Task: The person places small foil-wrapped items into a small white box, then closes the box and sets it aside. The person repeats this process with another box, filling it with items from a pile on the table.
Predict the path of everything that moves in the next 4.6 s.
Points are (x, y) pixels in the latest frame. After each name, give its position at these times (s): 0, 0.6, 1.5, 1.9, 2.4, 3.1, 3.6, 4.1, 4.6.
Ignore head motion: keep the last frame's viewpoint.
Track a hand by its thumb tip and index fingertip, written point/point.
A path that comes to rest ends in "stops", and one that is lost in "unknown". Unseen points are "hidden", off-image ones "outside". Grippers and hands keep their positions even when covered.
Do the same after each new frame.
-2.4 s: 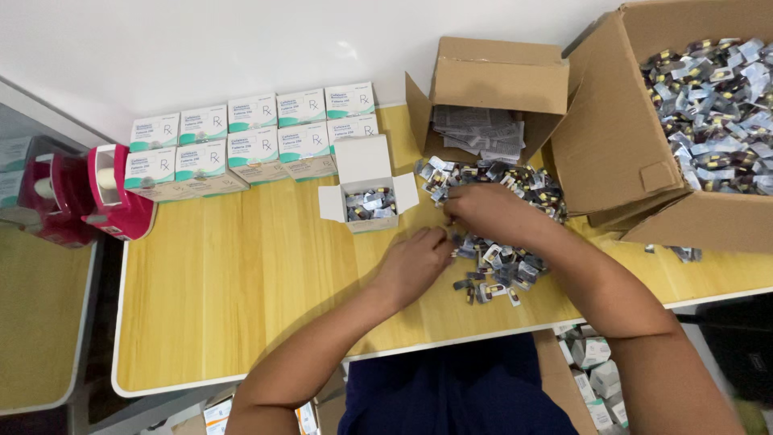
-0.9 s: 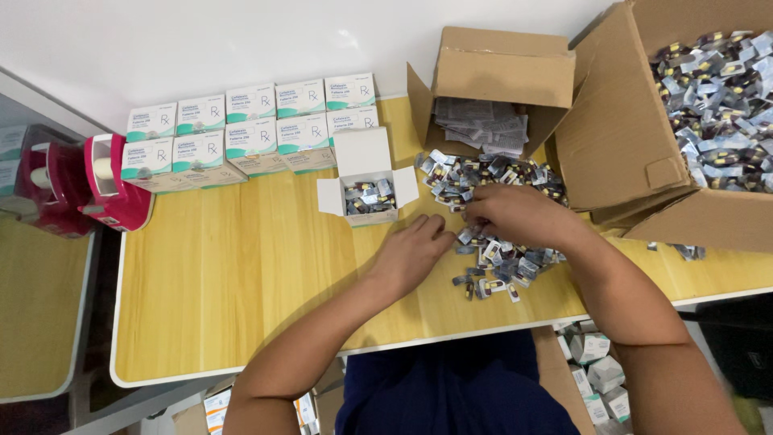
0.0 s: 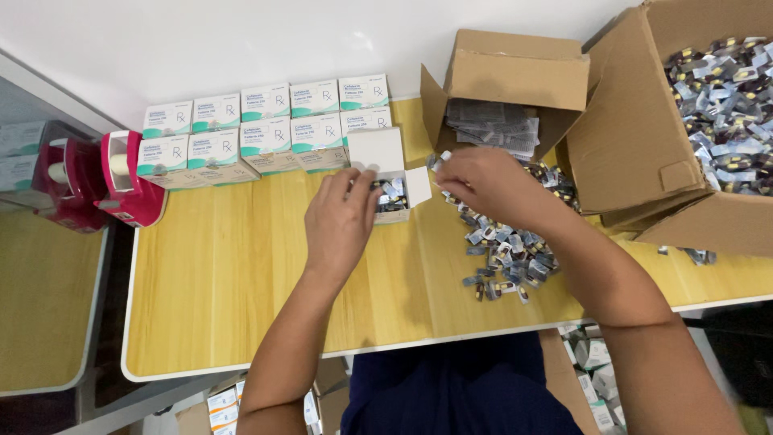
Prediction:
foil-wrapped capsule: hidden hidden (472, 232) (382, 198) hidden hidden hidden hidden hidden
left hand: (378, 193)/(371, 174) (455, 258)/(455, 254) (459, 251)/(464, 245) (381, 198)/(375, 193) (371, 190)/(365, 188) (365, 190)/(355, 175) (470, 280)/(477, 272) (468, 268)/(487, 254) (388, 187)/(390, 174)
right hand: (440, 187)/(441, 180) (449, 202)/(452, 196) (469, 194)/(468, 186) (476, 264)/(467, 253) (475, 269)/(466, 261) (452, 256)/(444, 245) (520, 290)/(499, 275) (446, 179)/(450, 167) (446, 207)/(444, 198)

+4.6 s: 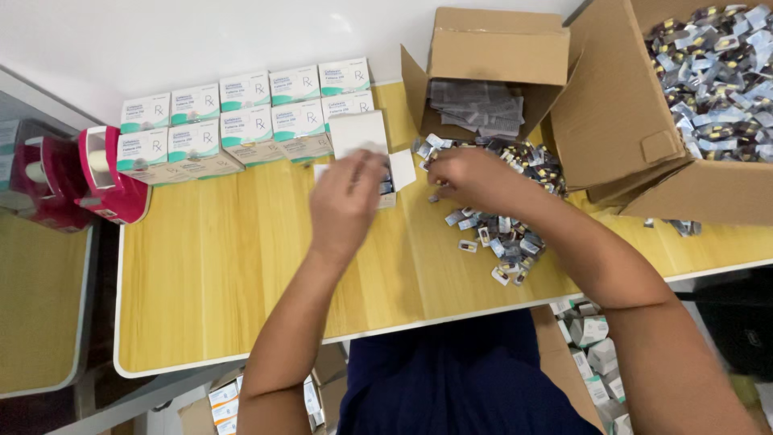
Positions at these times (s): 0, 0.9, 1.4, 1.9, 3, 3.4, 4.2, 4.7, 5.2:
left hand: (377, 172)/(379, 159) (302, 169)/(298, 154) (298, 188)/(291, 190) (409, 174)/(409, 166) (355, 170)/(353, 148) (432, 205)/(434, 197) (380, 186)/(381, 169) (443, 239)/(444, 232) (377, 185)/(380, 155)
right hand: (438, 192)/(435, 183) (442, 166)/(442, 159) (408, 149)/(411, 134) (445, 149)/(446, 144) (411, 144)/(415, 135) (435, 164)/(433, 161) (434, 172)/(437, 166) (432, 166)/(433, 158) (460, 162)/(457, 160)

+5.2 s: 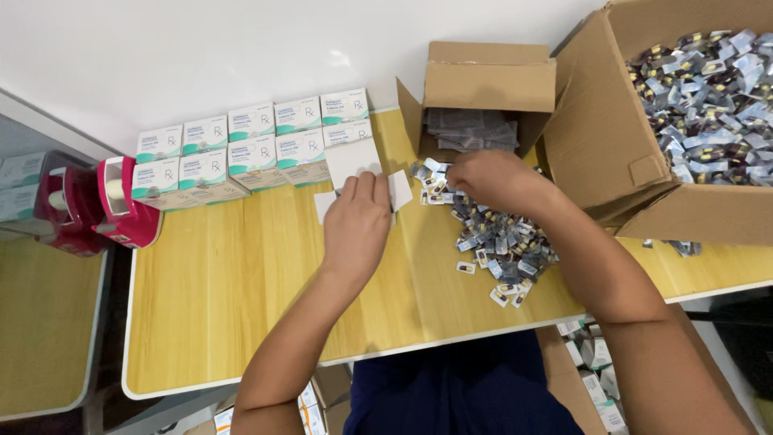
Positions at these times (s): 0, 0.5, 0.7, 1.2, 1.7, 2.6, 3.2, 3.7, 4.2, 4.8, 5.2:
left hand: (376, 207)/(378, 179) (437, 212)/(438, 204) (431, 240)/(435, 229) (419, 218)/(421, 206) (437, 239)/(441, 233) (441, 229)/(443, 224) (385, 206)/(375, 195) (439, 245)/(443, 243) (410, 233)/(413, 219) (450, 266)/(461, 253) (387, 207)/(378, 188)
right hand: (456, 184)/(454, 182) (464, 192)/(464, 187) (436, 186)/(436, 174) (454, 180)/(451, 177) (451, 191)/(452, 186) (466, 221)/(466, 215) (441, 192)/(442, 186) (450, 211)/(450, 206) (461, 209)/(460, 206) (393, 178)/(395, 168) (436, 204)/(424, 196)

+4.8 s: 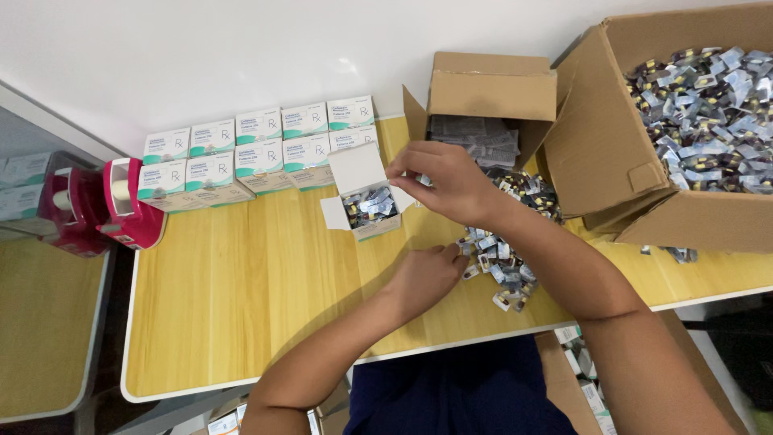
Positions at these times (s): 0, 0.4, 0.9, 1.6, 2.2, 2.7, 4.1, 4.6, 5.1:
left hand: (447, 272)/(458, 259) (387, 213)/(379, 194) (439, 263)/(442, 254) (436, 234)/(439, 219) (354, 209)/(356, 181) (424, 239)/(425, 228) (438, 239)/(430, 236) (424, 226)/(424, 207) (418, 242)/(420, 233)
right hand: (394, 184)/(395, 175) (433, 212)/(422, 204) (417, 206)/(412, 193) (454, 207)/(447, 200) (425, 184)/(419, 177) (448, 206)/(447, 204) (415, 188)/(413, 177) (441, 202)/(434, 189) (440, 199)/(443, 196)

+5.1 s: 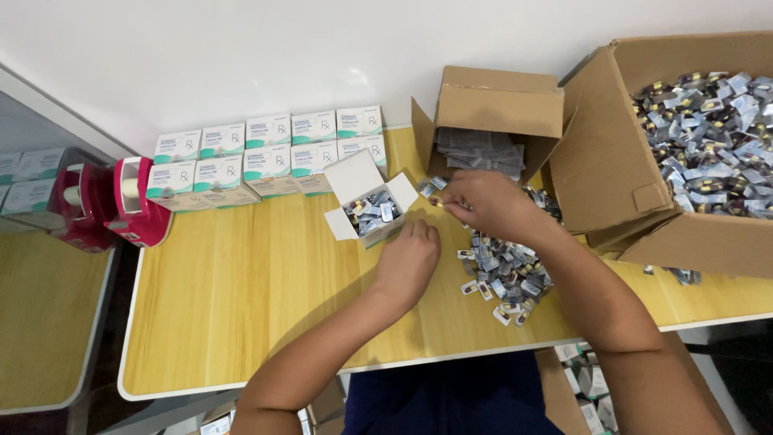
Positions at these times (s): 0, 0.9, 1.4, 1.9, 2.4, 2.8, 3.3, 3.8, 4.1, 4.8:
small open white box: (371, 210) (371, 210) (371, 210) (371, 210) (371, 210) (371, 210) (366, 208) (397, 218) (397, 220) (392, 212)
left hand: (423, 249)/(426, 240) (438, 204)/(431, 181) (411, 239)/(413, 219) (434, 262)/(440, 241) (442, 200)/(443, 175) (419, 237)/(425, 212) (342, 216)/(332, 188) (358, 218)/(371, 187) (364, 219)/(372, 190) (451, 229)/(453, 198)
right hand: (447, 207)/(451, 204) (464, 210)/(463, 205) (433, 180)/(435, 164) (420, 184)/(411, 177) (475, 174)/(473, 163) (440, 188)/(439, 177) (404, 189)/(401, 170) (434, 205)/(439, 200) (437, 204)/(445, 199) (468, 199)/(470, 192)

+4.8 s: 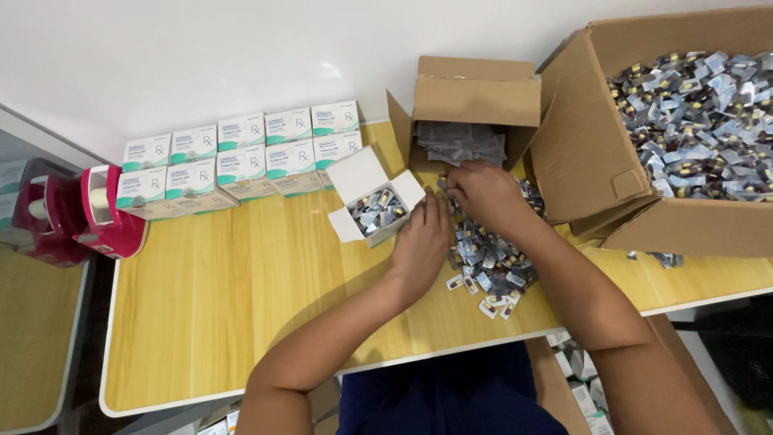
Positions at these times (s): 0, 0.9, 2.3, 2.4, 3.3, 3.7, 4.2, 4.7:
left hand: (437, 224)/(437, 192) (377, 232)/(372, 212) (371, 197)/(359, 192) (386, 201)/(377, 198) (433, 251)/(432, 246) (375, 195)/(366, 184) (436, 249)/(441, 243) (360, 206)/(357, 198)
right hand: (453, 192)/(455, 185) (386, 188)/(381, 169) (408, 181)/(408, 168) (416, 176)/(414, 165) (399, 180)/(392, 170) (431, 176)/(426, 167) (464, 216)/(458, 209) (405, 189)/(401, 178)

